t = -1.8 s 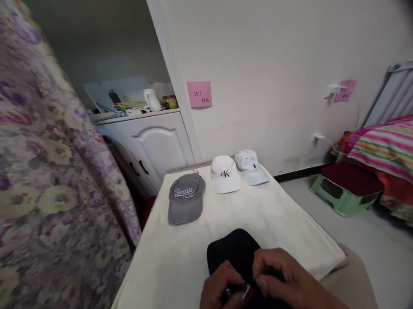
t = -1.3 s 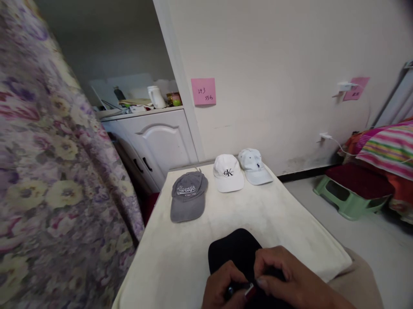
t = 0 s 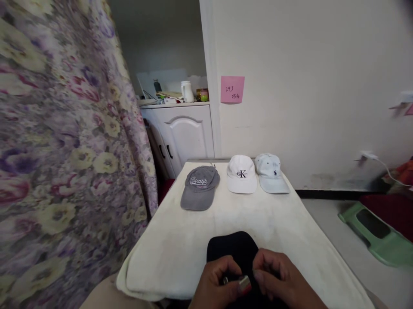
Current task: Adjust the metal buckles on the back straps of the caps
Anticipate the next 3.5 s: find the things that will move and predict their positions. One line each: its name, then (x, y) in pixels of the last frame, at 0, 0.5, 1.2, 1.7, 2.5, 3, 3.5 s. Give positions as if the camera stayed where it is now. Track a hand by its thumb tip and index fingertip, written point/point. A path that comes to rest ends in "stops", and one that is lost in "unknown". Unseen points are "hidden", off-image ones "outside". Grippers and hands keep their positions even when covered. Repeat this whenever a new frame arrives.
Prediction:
left hand: (248, 285)/(238, 286) (248, 286)/(236, 286) (250, 291)/(241, 291) (252, 292)/(245, 296) (256, 294)/(248, 299) (257, 297)/(247, 301) (256, 306)/outside
right hand: (251, 274)/(257, 282) (251, 279)/(257, 287) (254, 288)/(257, 292) (255, 290)/(259, 289) (253, 293)/(260, 298) (256, 294)/(263, 303) (259, 304)/(269, 308)

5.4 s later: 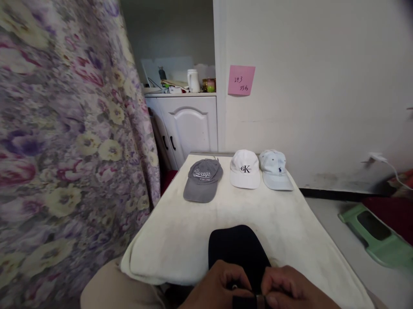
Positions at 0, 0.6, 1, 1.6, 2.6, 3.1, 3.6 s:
black baseball cap: (239, 267) (239, 266) (240, 267) (240, 269) (239, 268) (235, 270) (232, 271)
left hand: (252, 302)/(252, 304) (257, 308)/outside (257, 306)/outside (249, 290)/outside (243, 302)/(244, 303) (235, 298)/(234, 300) (235, 297)/(228, 301)
right hand: (263, 304)/(268, 308) (265, 306)/(274, 301) unknown

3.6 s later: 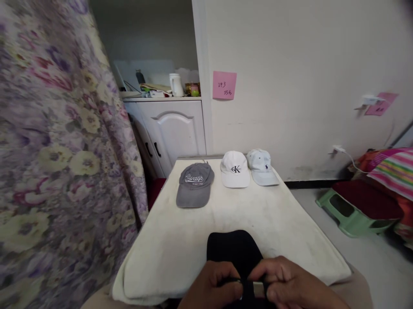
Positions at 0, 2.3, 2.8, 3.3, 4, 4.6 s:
right hand: (267, 304)/(251, 288) (256, 275)/(259, 282) (255, 275)/(258, 280) (258, 279)/(259, 281) (258, 280)/(252, 280) (258, 279)/(254, 281)

